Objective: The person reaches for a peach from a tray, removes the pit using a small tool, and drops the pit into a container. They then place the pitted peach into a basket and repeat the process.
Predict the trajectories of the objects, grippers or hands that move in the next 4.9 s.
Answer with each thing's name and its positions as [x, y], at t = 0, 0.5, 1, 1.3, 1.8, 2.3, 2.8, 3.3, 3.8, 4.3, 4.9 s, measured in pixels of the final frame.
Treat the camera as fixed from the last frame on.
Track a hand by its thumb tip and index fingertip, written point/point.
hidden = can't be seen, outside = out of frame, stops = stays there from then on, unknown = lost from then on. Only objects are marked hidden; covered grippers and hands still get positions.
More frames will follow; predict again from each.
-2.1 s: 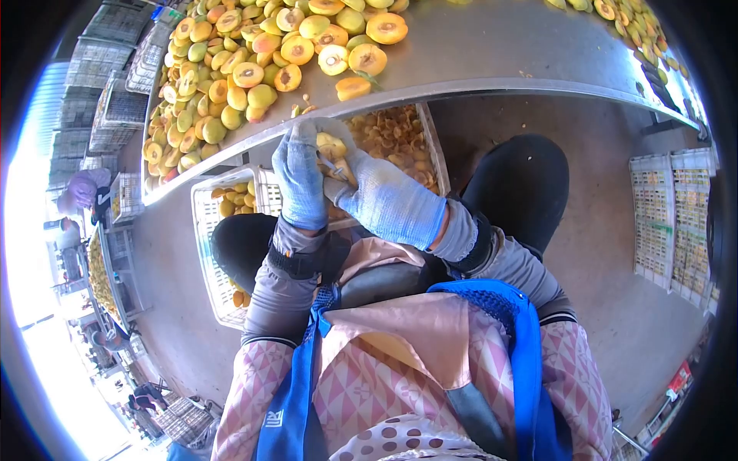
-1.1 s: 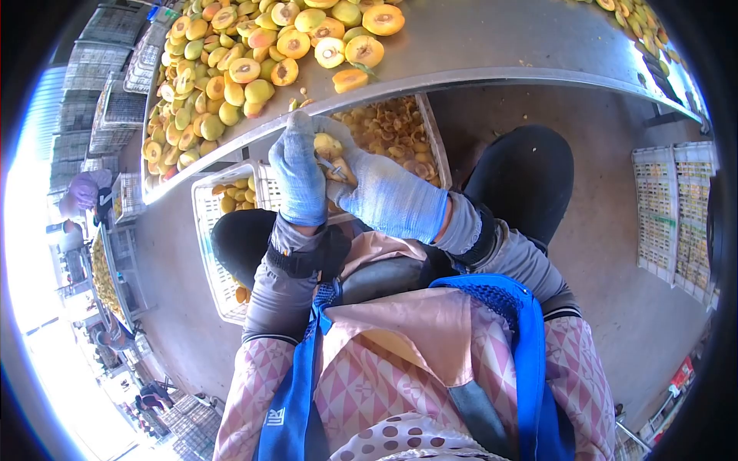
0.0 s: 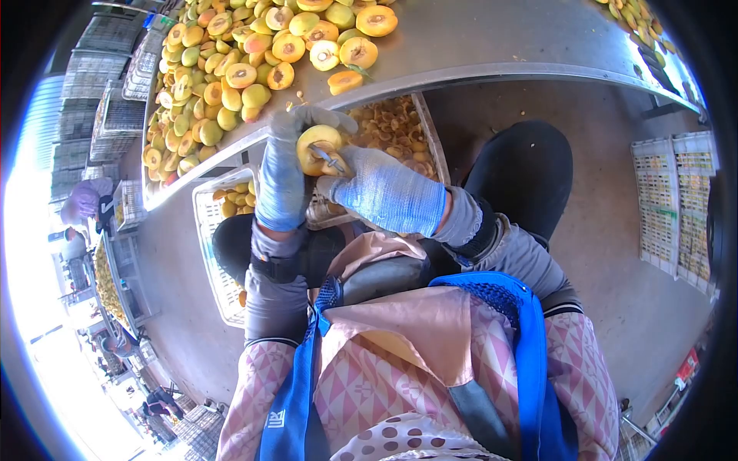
small metal pitting tool: [331, 161] [334, 173] [331, 170] [336, 183] [336, 175] [347, 150] [344, 112] [331, 127] [336, 147] [334, 160] [336, 163]
yellow peach half: [318, 149] [329, 149] [322, 154] [315, 152] [194, 212] hidden hidden hidden hidden hidden hidden
yellow peach half: [325, 55] [325, 55] [325, 55] [325, 55] [325, 55] [323, 45] [307, 80] [297, 101] [322, 123] [320, 137] [325, 139]
left hand: [284, 112]/[333, 122] [305, 121]/[335, 135] [294, 130]/[325, 136] [288, 129]/[321, 129] [192, 203]/[190, 194] [316, 60]/[306, 38] [305, 81]/[312, 72] [288, 120]/[300, 94] [313, 121]/[315, 102] [310, 128]/[316, 114] [303, 117]/[331, 117]
right hand: [323, 195]/[316, 176] [327, 202]/[318, 178] [322, 185]/[319, 179] [335, 169]/[336, 208] [344, 192]/[358, 177] [351, 168]/[367, 147] [340, 134]/[359, 120] [321, 149]/[339, 139] [336, 171]/[353, 145] [336, 180]/[346, 157] [335, 181]/[347, 160]

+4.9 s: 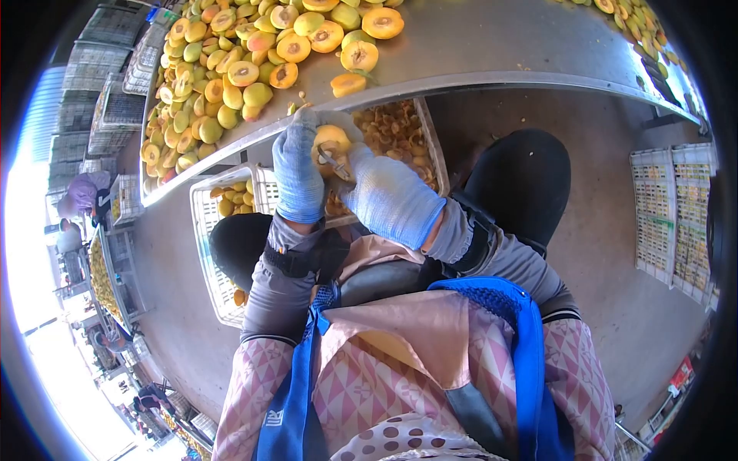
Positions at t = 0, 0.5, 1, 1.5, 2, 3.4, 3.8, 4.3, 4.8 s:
yellow peach half: [331, 145] [330, 149] [345, 148] [342, 148] [343, 146] [343, 151] [350, 159] [346, 150] [339, 155]
left hand: [307, 120]/[334, 121] [306, 121]/[335, 114] [293, 122]/[338, 124] [313, 123]/[334, 121] [325, 124]/[343, 131] [310, 118]/[339, 126] [312, 125]/[343, 135] [307, 121]/[336, 132] [310, 127]/[327, 125]
right hand: [336, 186]/[349, 164] [349, 187]/[357, 167] [338, 191]/[343, 170] [344, 193]/[351, 174] [355, 193]/[359, 177] [344, 198]/[342, 186] [328, 209]/[327, 209] [327, 198]/[333, 181] [336, 190]/[348, 170]

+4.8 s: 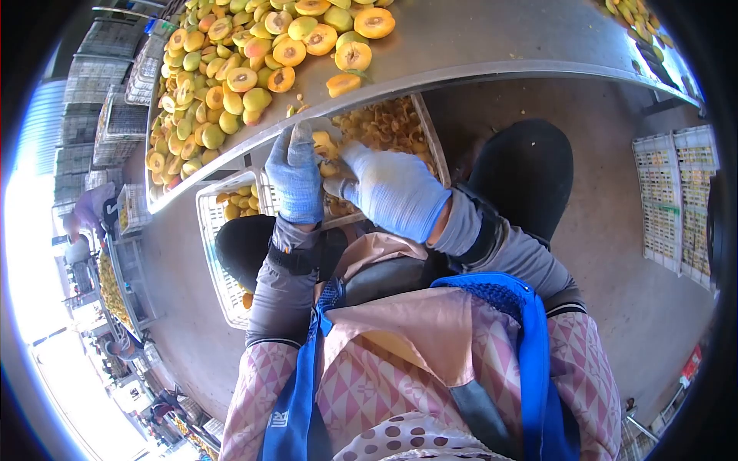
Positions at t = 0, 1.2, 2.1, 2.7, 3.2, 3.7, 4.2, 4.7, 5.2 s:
small metal pitting tool: [330, 168] [332, 184] [335, 119] [327, 144] [335, 146] [332, 167] [329, 167] [329, 174] [331, 160]
yellow peach half: [324, 145] [201, 211] hidden hidden hidden hidden hidden hidden hidden
yellow peach half: [281, 80] [281, 80] [299, 103] [313, 129] [318, 134] [323, 147] [319, 154] [323, 157] [326, 150]
left hand: [304, 125]/[322, 123] [195, 197]/[199, 192] [298, 85]/[301, 83] [301, 123]/[300, 106] [295, 122]/[319, 113] [304, 125]/[328, 122] [288, 125]/[324, 134] [298, 125]/[334, 143] [306, 124]/[330, 135]
right hand: [332, 185]/[344, 166] [335, 194]/[348, 181] [331, 139]/[348, 125] [328, 166]/[343, 153] [332, 168]/[348, 154] [334, 186]/[347, 166] [322, 194]/[324, 176] [318, 197]/[323, 206] [322, 175]/[325, 172]

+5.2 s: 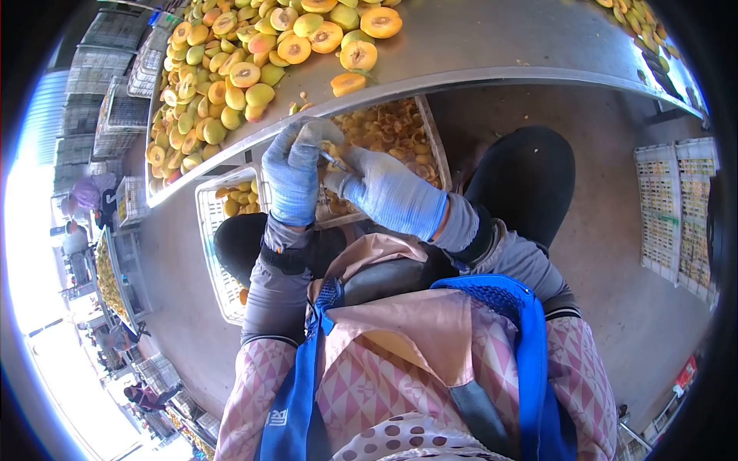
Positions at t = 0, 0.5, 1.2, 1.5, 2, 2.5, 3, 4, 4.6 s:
small metal pitting tool: [334, 161] [331, 170] [331, 171] [351, 157] [360, 147] [358, 115] [340, 137] [334, 152] [337, 164]
yellow peach half: [329, 151] [288, 160] hidden hidden hidden hidden hidden hidden hidden
yellow peach half: [348, 83] [348, 83] [348, 83] [348, 83] [352, 77] [336, 107] [329, 120] [330, 137] [328, 146]
left hand: [310, 125]/[334, 135] [294, 138]/[293, 126] [300, 169]/[297, 148] [330, 145]/[331, 138] [358, 84]/[347, 78] [309, 91]/[328, 92] [318, 121]/[320, 100] [294, 107]/[338, 117] [302, 113]/[335, 131]
right hand: [324, 176]/[327, 173] [333, 170]/[334, 194] [332, 186]/[347, 165] [354, 177]/[364, 162] [360, 162]/[371, 144] [351, 134]/[366, 121] [333, 160]/[344, 149] [331, 163]/[332, 190] [331, 184]/[339, 171]

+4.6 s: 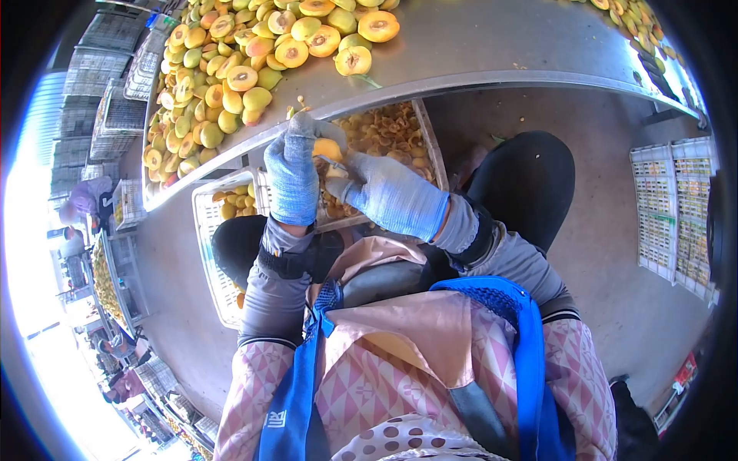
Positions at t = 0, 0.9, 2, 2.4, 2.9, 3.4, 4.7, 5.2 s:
small metal pitting tool: [336, 168] [340, 176] [367, 104] [352, 125] [345, 142] [346, 155] [342, 161] [344, 166]
yellow peach half: [327, 151] [199, 203] hidden hidden hidden hidden hidden hidden
yellow peach half: [353, 61] [353, 61] [338, 93] [334, 116] [335, 127] [339, 136] [336, 142] [338, 144]
left hand: [301, 118]/[333, 136] [195, 188]/[195, 180] [328, 82]/[333, 68] [311, 115]/[323, 91] [308, 111]/[326, 106] [315, 112]/[341, 117] [309, 123]/[340, 117] [303, 120]/[337, 121]
right hand: [330, 189]/[337, 176] [345, 192]/[359, 183] [365, 126]/[379, 111] [344, 145]/[363, 138] [338, 167]/[357, 156] [345, 177]/[366, 158] [336, 183]/[350, 166] [353, 192]/[365, 168]

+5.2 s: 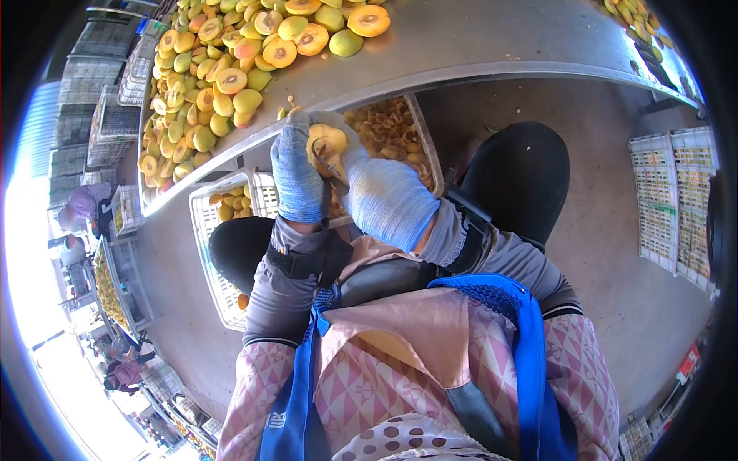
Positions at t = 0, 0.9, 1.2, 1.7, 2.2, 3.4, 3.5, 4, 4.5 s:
small metal pitting tool: [333, 167] [333, 172] [333, 172] [332, 173] [331, 174] [325, 177] stops
left hand: [289, 123]/[324, 121] [300, 123]/[332, 127] [305, 125]/[326, 123] [299, 125]/[325, 124] [296, 128]/[327, 126] [296, 127]/[312, 127] [292, 123]/[308, 125] [293, 127]/[319, 135] [295, 130]/[320, 139]
right hand: [343, 193]/[355, 168] [337, 194]/[347, 174] [337, 194]/[345, 173] [329, 194]/[329, 177] [335, 199]/[339, 185] [322, 205]/[326, 199] [328, 200]/[331, 175] [311, 199]/[315, 187] [311, 200]/[318, 186]

